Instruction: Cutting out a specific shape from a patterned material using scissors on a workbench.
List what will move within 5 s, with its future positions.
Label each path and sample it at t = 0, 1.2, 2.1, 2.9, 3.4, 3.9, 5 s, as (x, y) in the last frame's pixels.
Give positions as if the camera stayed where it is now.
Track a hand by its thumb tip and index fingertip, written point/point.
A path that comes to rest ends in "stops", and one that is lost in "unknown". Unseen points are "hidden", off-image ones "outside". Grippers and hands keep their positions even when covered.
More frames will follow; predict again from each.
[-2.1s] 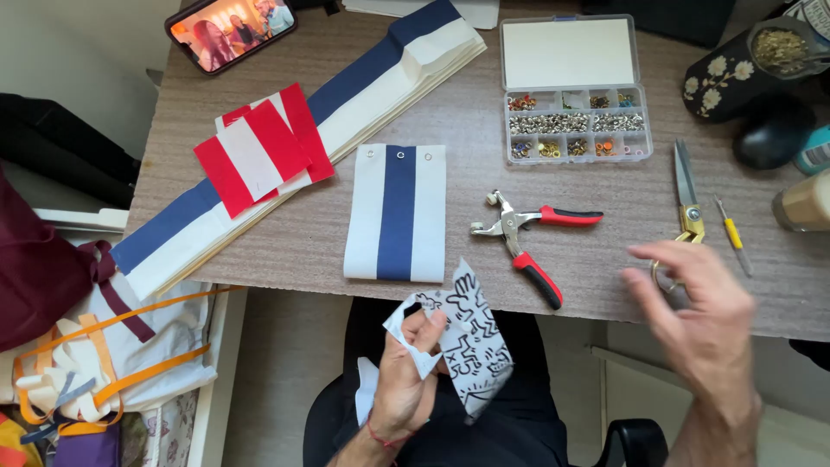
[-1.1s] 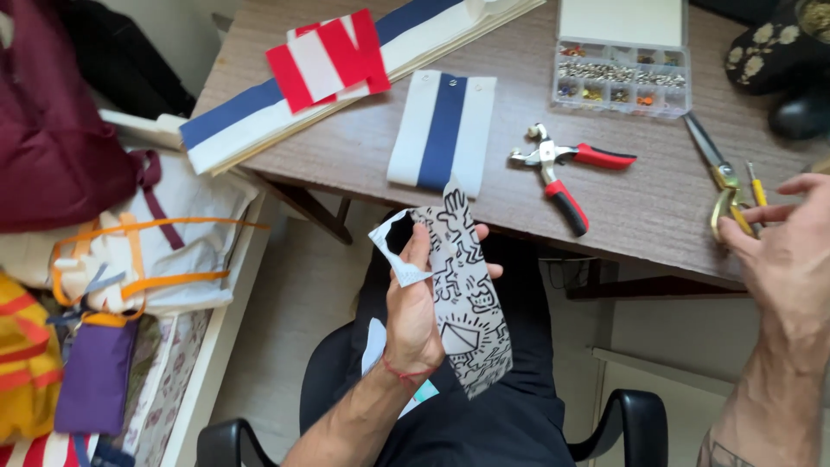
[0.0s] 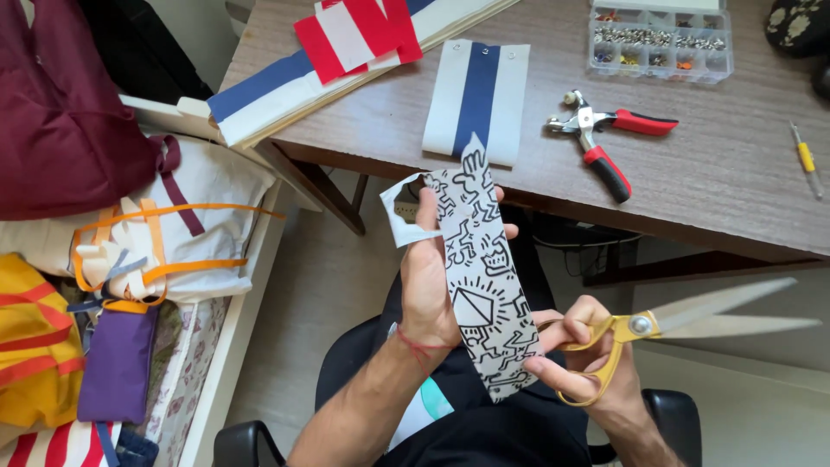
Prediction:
gold-handled scissors: (648, 326) (541, 359) (545, 340) (545, 339) (544, 337) (543, 337) (576, 171)
black-and-white doodle-patterned fabric: (480, 272) (548, 259) (545, 250) (545, 247) (544, 247) (539, 235) (598, 25)
left hand: (427, 190)/(486, 187) (523, 305)/(543, 253) (523, 292)/(544, 247) (519, 291)/(543, 242) (519, 289)/(539, 238) (529, 262)/(522, 185) (578, 68)/outside
right hand: (525, 359)/(581, 343) (536, 411)/(536, 398) (543, 387)/(543, 383) (544, 387)/(542, 385) (542, 387)/(544, 385) (538, 388)/(546, 383) (590, 203)/(569, 228)

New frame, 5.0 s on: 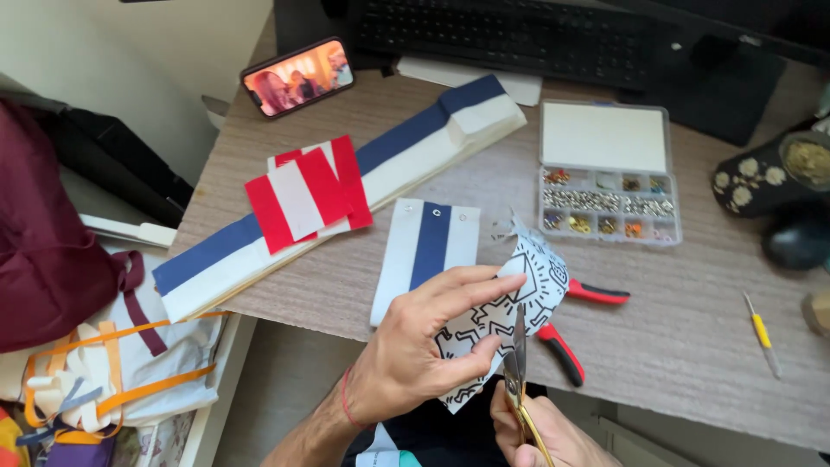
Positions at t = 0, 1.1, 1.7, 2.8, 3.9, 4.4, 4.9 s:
gold-handled scissors: (515, 387) (504, 393) (504, 392) (519, 408) (524, 415) (511, 397) (516, 411)
black-and-white doodle-patterned fabric: (512, 301) (500, 293) (496, 296) (497, 328) (504, 334) (496, 301) (503, 306)
left hand: (496, 339)/(520, 280) (494, 333)/(496, 275) (494, 337)/(492, 278) (473, 352)/(524, 307) (491, 348)/(556, 271) (488, 342)/(470, 351) (492, 338)/(460, 365)
right hand: (521, 457)/(515, 432) (499, 449)/(495, 436) (496, 451)/(457, 404) outside/(526, 457) outside/(539, 466) (507, 466)/(509, 445) outside/(523, 453)

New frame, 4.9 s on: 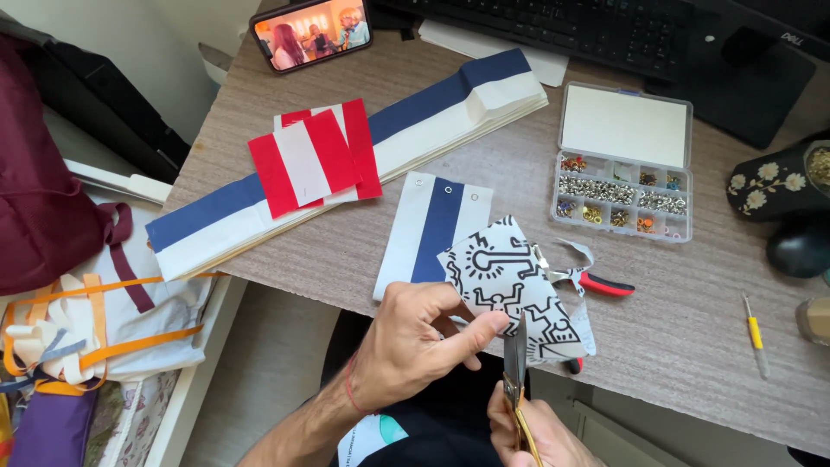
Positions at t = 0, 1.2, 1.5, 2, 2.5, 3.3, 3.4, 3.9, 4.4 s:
gold-handled scissors: (512, 392) (520, 392) (519, 390) (515, 383) (511, 379) (500, 383) (497, 384) (491, 384) (488, 382)
black-and-white doodle-patterned fabric: (516, 288) (537, 299) (536, 294) (530, 288) (525, 288) (507, 298) stops
left hand: (502, 320)/(466, 345) (508, 322)/(484, 323) (505, 312)/(483, 322) (501, 302)/(484, 317) (506, 307)/(469, 311) (493, 318)/(461, 334) (494, 322)/(478, 342) (485, 323)/(477, 335) (480, 323)/(473, 334)
right hand: (513, 450)/(514, 432) (533, 457)/(526, 438) (527, 456)/(524, 438) (532, 451)/(521, 435) (516, 451)/(518, 435) (506, 446)/(499, 433) (505, 440)/(497, 435) (500, 446)/(491, 434) (487, 443)/(487, 433)

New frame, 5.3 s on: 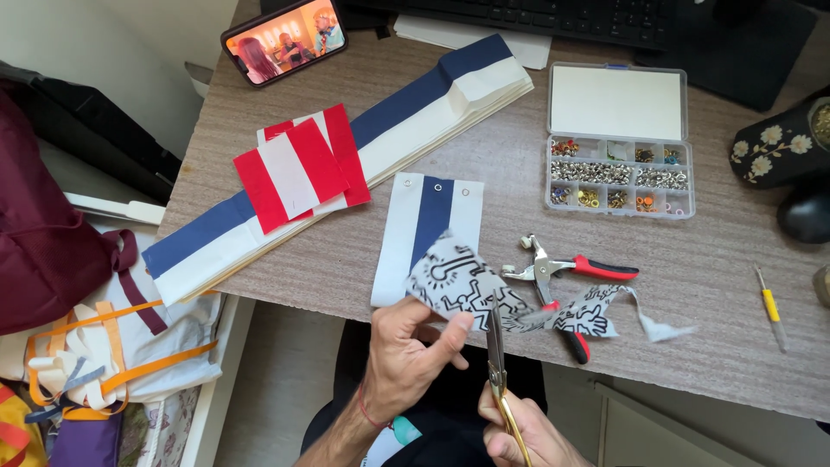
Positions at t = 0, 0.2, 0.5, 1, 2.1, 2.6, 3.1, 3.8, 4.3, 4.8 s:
gold-handled scissors: (497, 380) (497, 380) (503, 385) (515, 383) (527, 383) (529, 384) (531, 385) (529, 385) stops
black-and-white doodle-patterned fabric: (498, 301) (495, 297) (504, 308) (520, 312) (540, 302) (547, 306) (548, 304) (549, 316) stops
left hand: (470, 318)/(456, 336) (465, 308)/(454, 323) (470, 323)/(448, 335) (480, 328)/(446, 326) (500, 328)/(469, 332) (500, 329)/(474, 327) (500, 330)/(466, 328) (502, 335)/(462, 331) (500, 334)/(463, 330) (504, 336)/(477, 333)
right hand: (496, 443)/(503, 428) (499, 444)/(504, 430) (512, 453)/(510, 433) (520, 453)/(529, 432) (531, 452)/(534, 430) (533, 453)/(536, 434) (528, 456)/(540, 434) (533, 458)/(534, 431) (522, 454)/(534, 430) (525, 455)/(530, 430)

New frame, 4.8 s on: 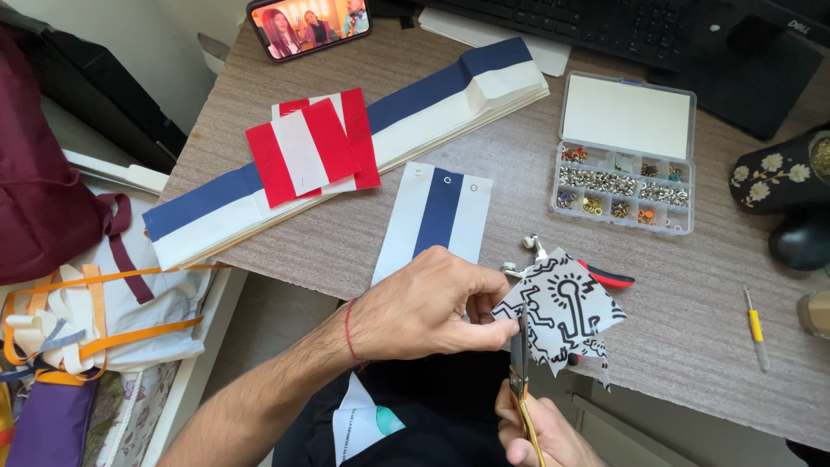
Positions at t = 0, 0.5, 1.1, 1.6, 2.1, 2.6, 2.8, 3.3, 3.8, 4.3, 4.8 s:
black-and-white doodle-patterned fabric: (558, 310) (561, 304) (557, 299) (550, 294) (550, 295) (544, 294) (542, 293) (550, 311) (549, 297) (545, 295) (544, 291)
left hand: (510, 328)/(483, 323) (516, 302)/(488, 326) (527, 313)/(493, 331) (523, 313)/(492, 333) (521, 311)/(495, 330) (518, 309)/(493, 329) (518, 309)/(502, 300) (524, 314)/(506, 316) (524, 317)/(487, 332) (517, 315)/(478, 332) (516, 314)/(485, 327)
right hand: (515, 450)/(519, 428) (510, 441)/(516, 425) (523, 451)/(510, 430) (513, 445)/(504, 427) (509, 441)/(504, 426) (502, 438)/(499, 426) (508, 442)/(503, 427) (528, 453)/(507, 428) (522, 445)/(502, 423) (510, 440)/(507, 424) (505, 438)/(504, 424)

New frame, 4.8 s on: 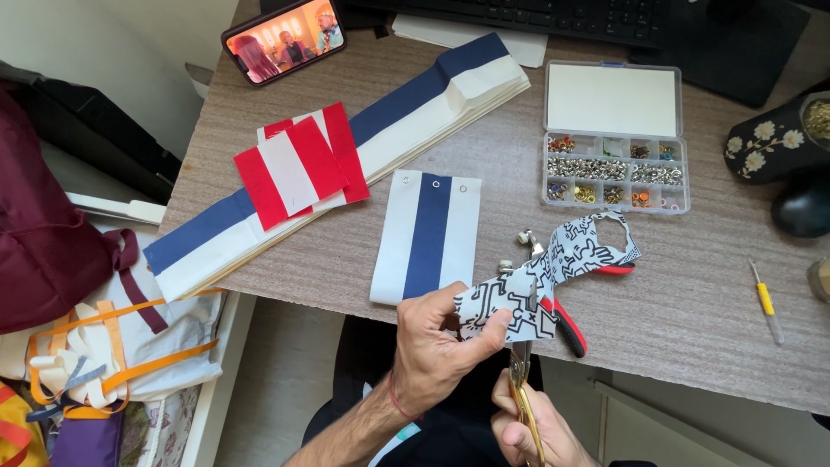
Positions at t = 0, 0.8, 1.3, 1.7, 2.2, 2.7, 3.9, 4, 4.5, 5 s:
black-and-white doodle-patterned fabric: (532, 285) (524, 292) (528, 305) (530, 303) (530, 301) (524, 301) (524, 298) (524, 299) (520, 308) (524, 308)
left hand: (506, 311)/(477, 327) (487, 300)/(479, 285) (488, 300)/(488, 292) (488, 299)/(489, 291) (489, 297)/(488, 288) (493, 302)/(492, 287) (500, 311)/(489, 282) (498, 310)/(488, 274) (489, 307)/(503, 251) (488, 303)/(515, 236)

